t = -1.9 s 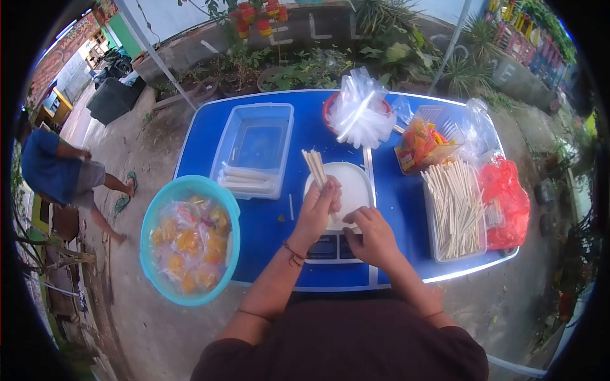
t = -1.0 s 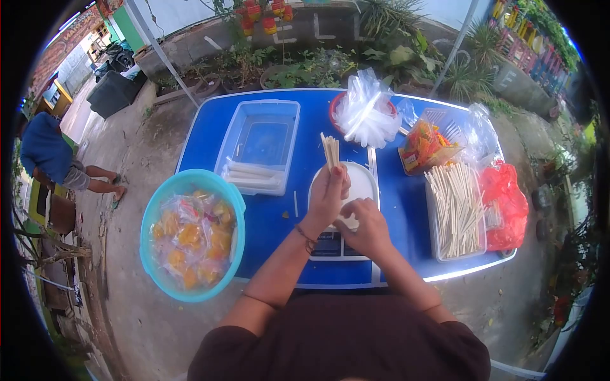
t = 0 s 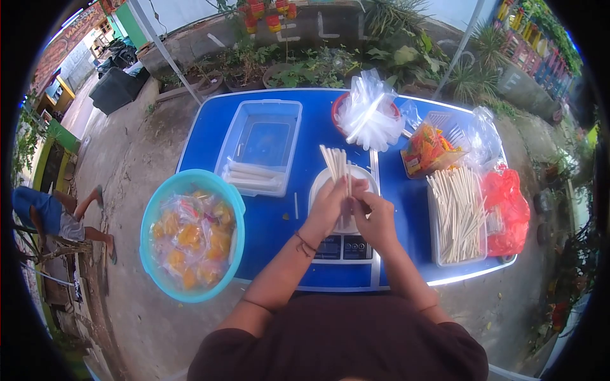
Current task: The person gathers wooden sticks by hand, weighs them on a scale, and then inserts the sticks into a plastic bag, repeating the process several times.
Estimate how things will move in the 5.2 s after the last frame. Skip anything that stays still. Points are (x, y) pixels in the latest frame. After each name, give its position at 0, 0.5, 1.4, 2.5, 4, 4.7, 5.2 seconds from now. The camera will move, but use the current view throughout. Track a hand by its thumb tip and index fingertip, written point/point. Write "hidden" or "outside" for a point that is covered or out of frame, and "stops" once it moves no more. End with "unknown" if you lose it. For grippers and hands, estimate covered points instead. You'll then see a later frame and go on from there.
bundle of wooden sticks: (339, 181) (329, 197) (317, 201) (330, 203) (319, 200) (323, 201) (323, 206)
left hand: (343, 178)/(356, 179) (338, 198)/(346, 189) (326, 196)/(331, 188) (336, 201)/(345, 191) (326, 193)/(332, 186) (330, 195)/(336, 188) (322, 196)/(334, 190)
right hand: (351, 202)/(353, 198) (344, 209)/(346, 211) (352, 206)/(356, 210) (344, 216)/(346, 216) (361, 202)/(367, 201) (358, 204)/(366, 202) (359, 211)/(362, 209)

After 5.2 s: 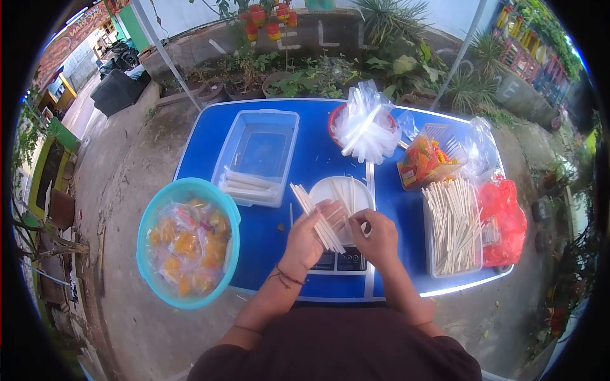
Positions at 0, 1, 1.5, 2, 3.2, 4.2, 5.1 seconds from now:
left hand: (316, 208)/(329, 202) (313, 206)/(326, 200) (323, 219)/(336, 212) (332, 221)/(339, 209) (323, 216)/(327, 205) (329, 215)/(339, 208) (319, 214)/(326, 207)
right hand: (353, 223)/(356, 221) (358, 215)/(365, 219) (337, 239)/(340, 238) (339, 238)/(341, 239) (356, 215)/(358, 215) (338, 232)/(342, 231) (357, 212)/(360, 211)

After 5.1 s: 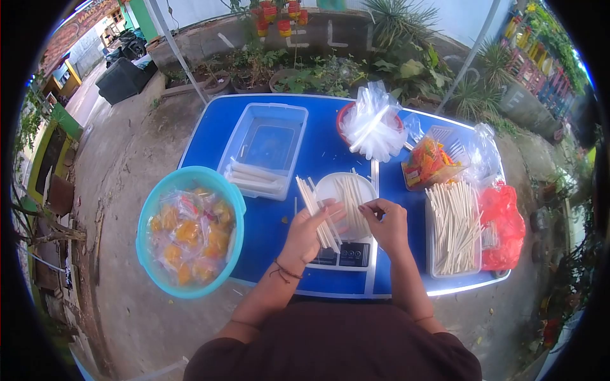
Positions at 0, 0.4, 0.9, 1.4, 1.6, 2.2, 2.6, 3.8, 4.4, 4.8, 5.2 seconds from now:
bundle of wooden sticks: (316, 213) (320, 214) (318, 210) (330, 208) (331, 208) (315, 184) (306, 193) (307, 195) (330, 206) (317, 202) (307, 199)
left hand: (325, 207)/(332, 201) (324, 207)/(335, 201) (323, 205)/(334, 200) (338, 212)/(353, 208) (339, 212)/(354, 208) (319, 188)/(332, 190) (310, 193)/(328, 193) (315, 192)/(333, 192) (340, 213)/(359, 211) (327, 202)/(345, 199) (318, 195)/(335, 191)
right hand: (363, 208)/(365, 207) (360, 212)/(363, 207) (334, 252)/(337, 237) (343, 228)/(345, 225) (342, 227)/(343, 228) (357, 213)/(360, 210) (359, 217)/(363, 211) (361, 216)/(364, 218) (343, 230)/(346, 229) (356, 221)/(358, 222) (362, 217)/(365, 223)

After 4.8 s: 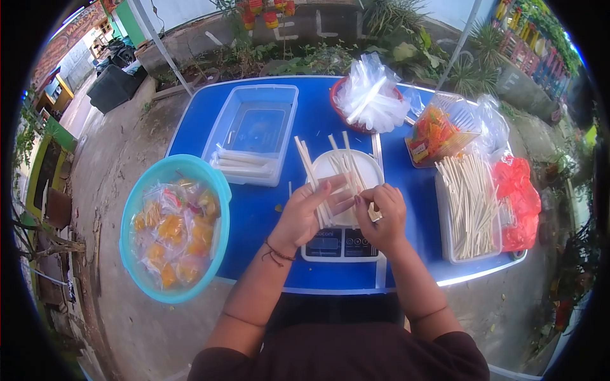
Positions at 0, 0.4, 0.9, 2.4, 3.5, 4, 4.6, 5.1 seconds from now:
bundle of wooden sticks: (313, 181) (301, 178) (302, 177) (327, 175) (363, 170) (480, 207) hidden hidden
left hand: (325, 179)/(346, 176) (314, 172)/(333, 167) (313, 173)/(334, 167) (339, 194)/(334, 173) (371, 190)/(363, 175) (471, 233)/(476, 199) (440, 234)/(449, 195) (367, 202)/(373, 172)
right hand: (360, 201)/(363, 201) (367, 196)/(371, 203) (368, 195)/(373, 201) (345, 209)/(348, 203) (383, 199)/(386, 193) (484, 221)/(487, 213) (445, 225)/(451, 210) (379, 194)/(375, 179)

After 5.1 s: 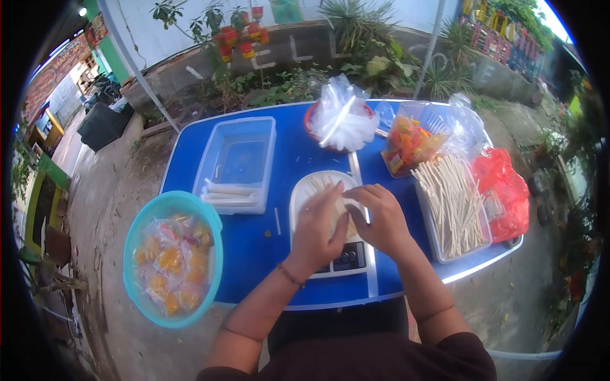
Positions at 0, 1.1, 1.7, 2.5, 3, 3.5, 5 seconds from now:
small bunch of wooden sticks: (335, 203) (319, 199) (330, 216) stops
clear plastic bag: hidden hidden (341, 134) (289, 177) (318, 189) (327, 196) (297, 221)
left hand: (343, 218)/(345, 190) (317, 209)/(320, 193) (341, 171)/(346, 148) (310, 185)/(306, 188) (320, 191)/(319, 187) (329, 199)/(325, 189) (315, 207)/(309, 205)
right hand: (355, 209)/(348, 195) (337, 201)/(335, 192) (366, 156)/(362, 146) (328, 215)/(350, 197) (331, 210)/(341, 195) (341, 197)/(352, 178) (343, 200)/(343, 191)

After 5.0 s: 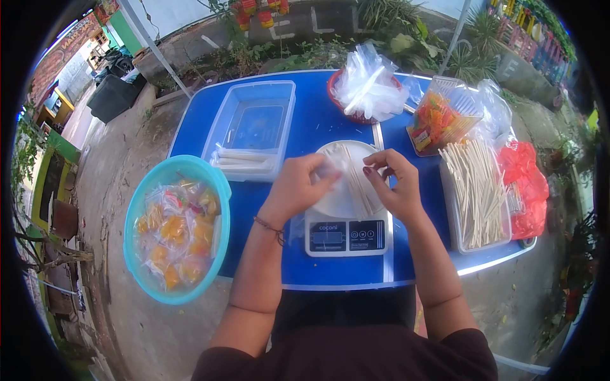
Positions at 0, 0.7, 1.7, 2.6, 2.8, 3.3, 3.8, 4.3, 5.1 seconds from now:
small bunch of wooden sticks: (357, 181) (354, 173) (354, 157) (365, 162) (358, 167) (400, 149) (399, 155) (385, 168) (345, 211)
clear plastic bag: (315, 192) (320, 193) (330, 189) (332, 184) (331, 187) (334, 197) (337, 204) (342, 204) (334, 203)
left hand: (337, 178)/(329, 176) (327, 162)/(334, 165) (331, 160)/(345, 155) (340, 159)/(341, 158) (339, 160)/(340, 159) (352, 175)/(349, 166) (361, 189)/(361, 179) (355, 186)/(361, 180) (340, 157)/(356, 162)
right hand: (367, 173)/(369, 163) (362, 190)/(370, 188) (357, 177)/(359, 163) (362, 178)/(370, 180) (361, 180)/(366, 179) (383, 155)/(384, 159) (388, 154)/(380, 155) (383, 155)/(380, 141) (370, 167)/(370, 158)

